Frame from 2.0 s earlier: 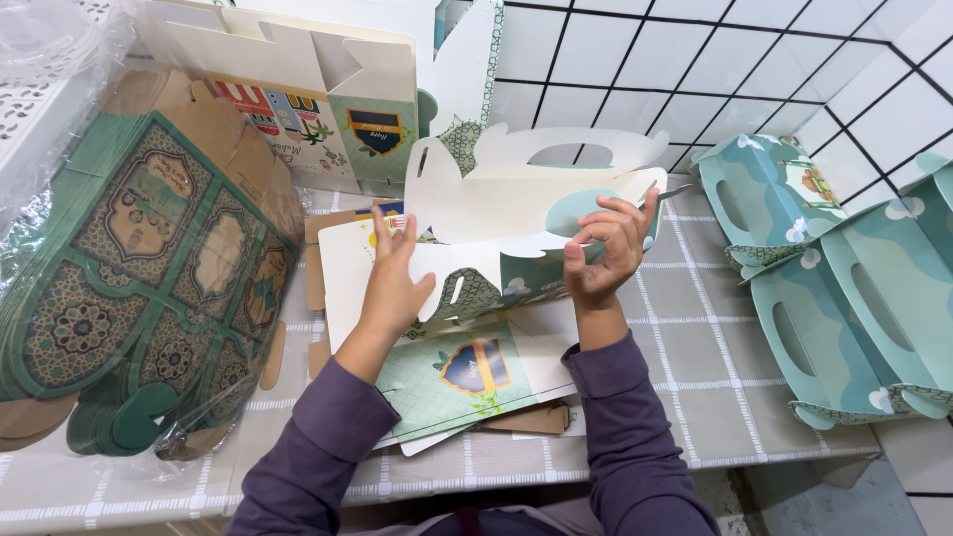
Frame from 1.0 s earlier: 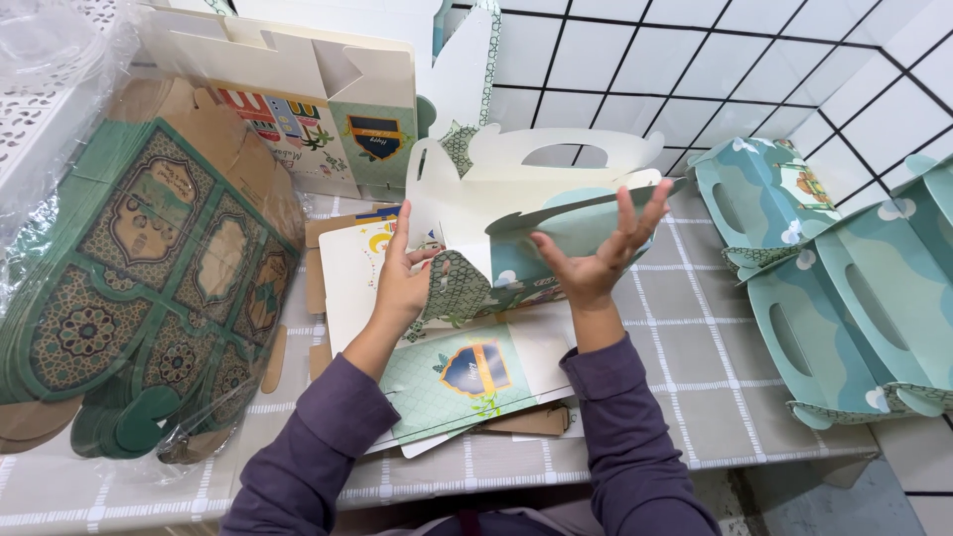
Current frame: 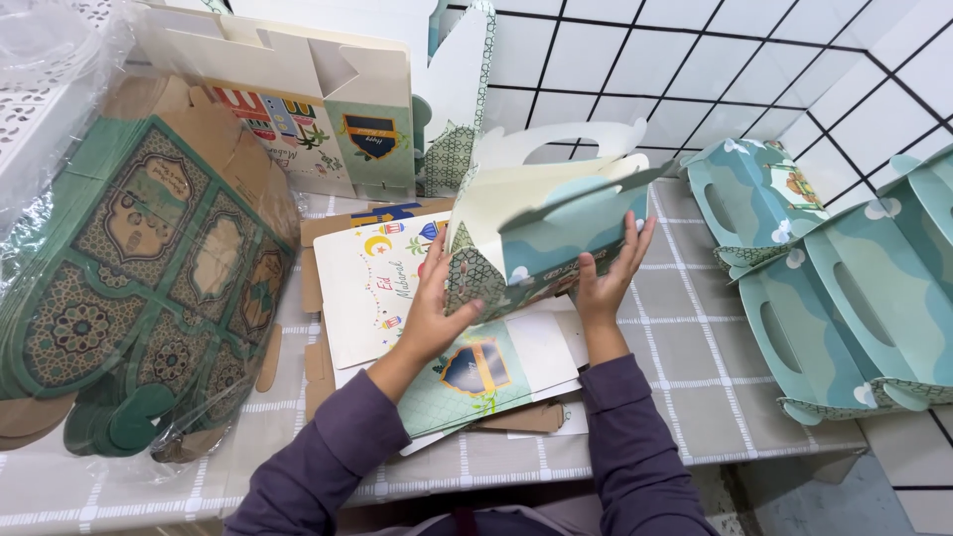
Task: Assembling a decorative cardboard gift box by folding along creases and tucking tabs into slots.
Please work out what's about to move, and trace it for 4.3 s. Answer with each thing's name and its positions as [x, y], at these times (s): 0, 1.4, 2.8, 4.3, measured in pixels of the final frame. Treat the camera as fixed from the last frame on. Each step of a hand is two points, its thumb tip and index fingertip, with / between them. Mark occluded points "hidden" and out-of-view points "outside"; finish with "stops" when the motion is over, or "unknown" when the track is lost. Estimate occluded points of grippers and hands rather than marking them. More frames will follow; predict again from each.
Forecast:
teal gable gift box: [543, 231] [548, 211] [553, 215] [567, 215]
left hand: [486, 298]/[468, 247] [485, 242]/[506, 222] [506, 248]/[522, 243] [468, 254]/[516, 223]
right hand: [581, 251]/[630, 210] [585, 249]/[620, 211] [603, 296]/[589, 218] [573, 256]/[587, 258]

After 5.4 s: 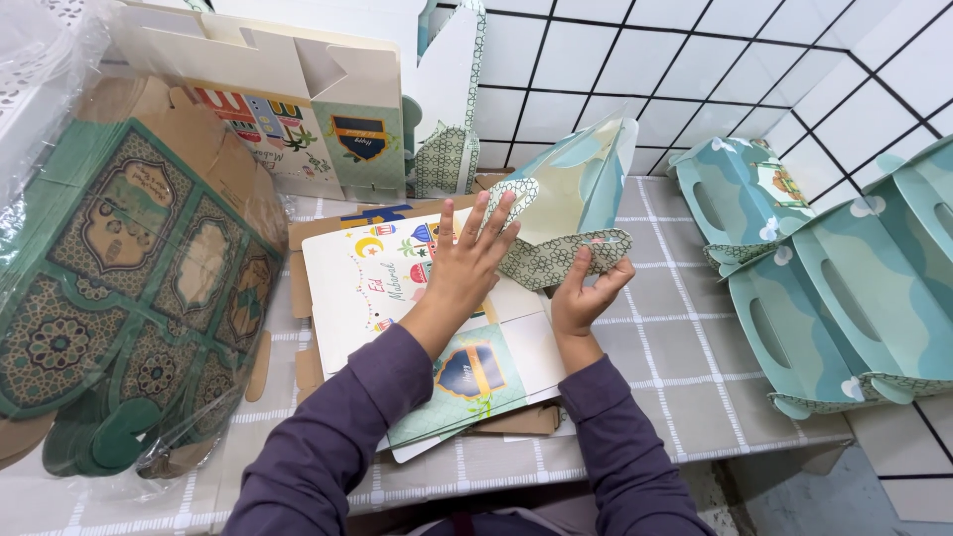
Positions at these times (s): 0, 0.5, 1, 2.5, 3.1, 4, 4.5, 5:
teal gable gift box: [563, 211] [569, 204] [576, 193] [565, 187] [569, 178] [575, 186] [581, 192] [582, 180]
left hand: [493, 276]/[518, 227] [505, 279]/[548, 262] [506, 257]/[534, 210] [490, 198]/[453, 160] [511, 194]/[505, 165] [534, 220]/[508, 176] [557, 254]/[522, 183] [567, 272]/[494, 177]
right hand: [588, 252]/[611, 254] [588, 246]/[624, 242] [561, 244]/[611, 221] [544, 247]/[601, 213] [543, 249]/[598, 212] [556, 249]/[610, 215] [561, 252]/[610, 223] [560, 270]/[570, 239]

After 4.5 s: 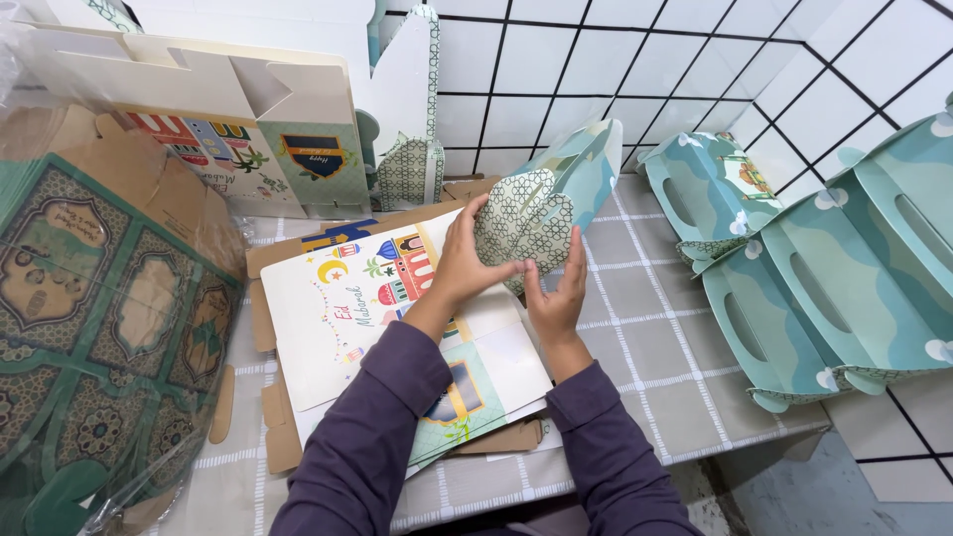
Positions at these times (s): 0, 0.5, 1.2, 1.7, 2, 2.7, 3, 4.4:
teal gable gift box: [546, 201] [546, 190] [529, 208] [491, 215] [494, 213] [491, 218] [490, 223] [504, 220]
left hand: [525, 267]/[485, 194] [537, 284]/[456, 191] [516, 296]/[451, 196] [477, 317]/[400, 216] [479, 321]/[402, 223] [475, 316]/[398, 216] [480, 316]/[403, 218] [315, 319]/[236, 269]
right hand: [531, 263]/[578, 230] [529, 283]/[538, 250] [514, 289]/[537, 251] [446, 261]/[454, 216] [451, 258]/[465, 248] [461, 266]/[463, 253] [451, 238]/[465, 224] [624, 219]/[591, 203]

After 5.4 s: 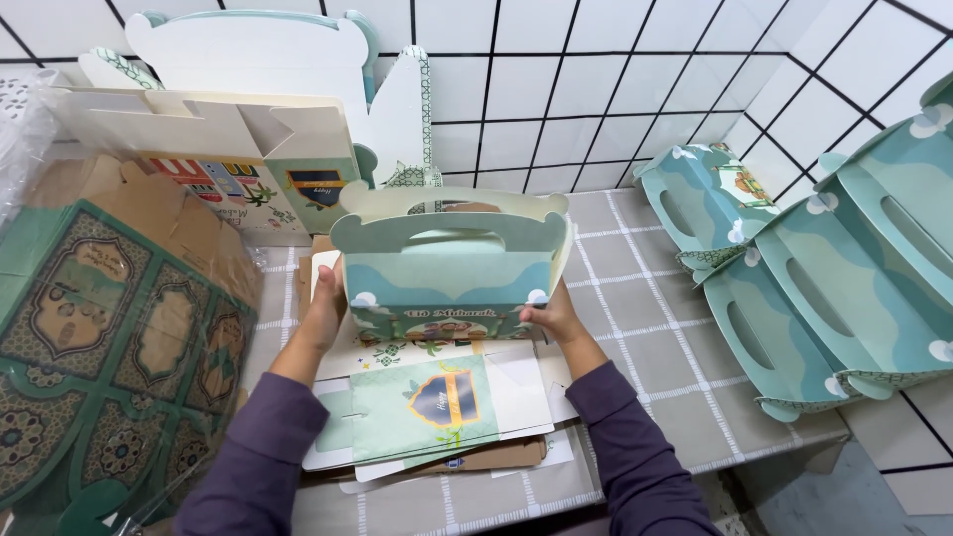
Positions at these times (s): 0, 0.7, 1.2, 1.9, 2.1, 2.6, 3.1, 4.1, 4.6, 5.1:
teal gable gift box: [450, 271] [465, 273] [467, 269] [437, 246] [437, 247] [487, 263] [479, 244] [470, 279] [459, 299] [481, 314]
left hand: [314, 263]/[370, 229] [399, 321]/[377, 256] [401, 309]/[375, 253] [337, 267]/[365, 259] [337, 268]/[361, 258] [435, 338]/[386, 283] [449, 339]/[391, 282] [387, 316]/[362, 246] [365, 301]/[355, 251] [395, 307]/[361, 271]
right hand: [510, 322]/[524, 250] [555, 307]/[539, 268] [556, 294]/[532, 261] [502, 329]/[549, 238] [502, 329]/[547, 238] [579, 267]/[550, 246] [546, 257]/[543, 235] [578, 284]/[550, 241] [581, 317]/[584, 236] [601, 286]/[587, 247]

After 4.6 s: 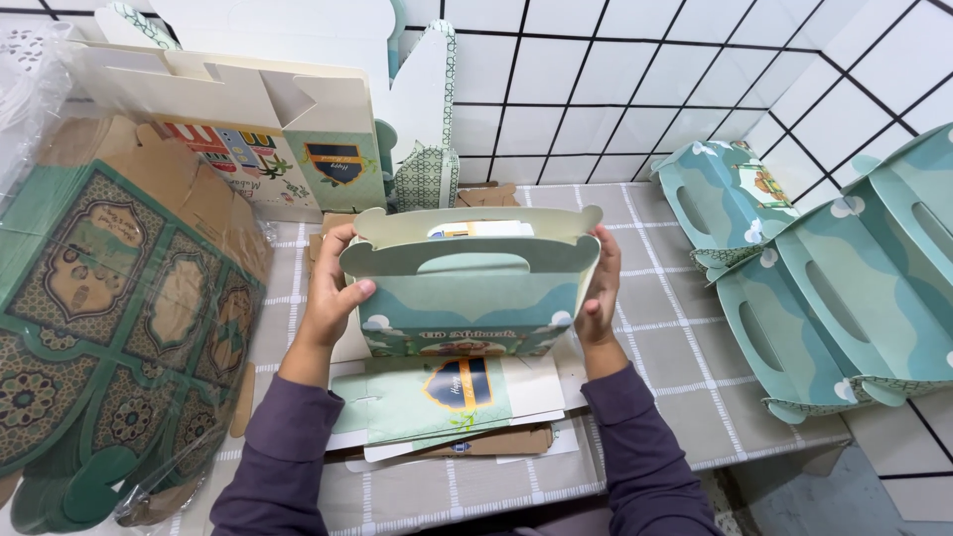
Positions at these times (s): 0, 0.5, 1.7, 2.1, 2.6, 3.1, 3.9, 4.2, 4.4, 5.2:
teal gable gift box: [469, 287] [490, 304] [498, 306] [499, 304] [495, 308] [493, 310] [492, 314] [490, 313] [492, 324] [518, 362]
left hand: [374, 284]/[365, 233] [404, 292]/[371, 254] [409, 308]/[384, 278] [410, 310]/[388, 281] [395, 296]/[374, 280] [392, 289]/[393, 261] [381, 279]/[394, 255] [384, 291]/[390, 262] [428, 391]/[439, 318] [510, 447]/[525, 367]
right hand: [592, 312]/[598, 230] [613, 282]/[601, 241] [622, 273]/[630, 261] [613, 271]/[613, 254] [617, 271]/[618, 266] [609, 273]/[612, 261] [598, 261]/[597, 247] [591, 253]/[595, 233] [574, 239]/[588, 211] [551, 316]/[523, 318]

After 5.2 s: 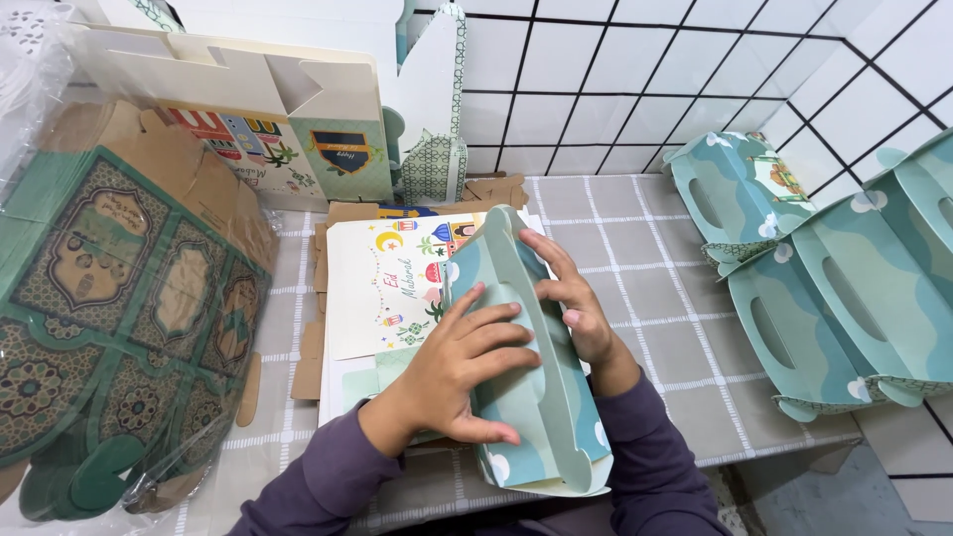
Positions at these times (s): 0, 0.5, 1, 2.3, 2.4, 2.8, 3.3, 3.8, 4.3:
teal gable gift box: [529, 357] [527, 359] [526, 356] [524, 357] [526, 356] [529, 357] [538, 359] [536, 359] [532, 324]
left hand: [521, 443]/[536, 362] [533, 440]/[533, 359] [553, 412]/[528, 362] [527, 350]/[528, 327] [517, 320]/[511, 260] [521, 304]/[508, 241] [526, 311]/[515, 254] [529, 315]/[518, 257] [538, 471]/[536, 391]
right hand: [564, 311]/[533, 312] [561, 317]/[527, 313] [571, 324]/[520, 308] [543, 259]/[534, 243] [531, 245]/[523, 229] [509, 244]/[518, 232] [522, 220]/[532, 241] [515, 232]/[530, 242] [551, 210]/[555, 226]

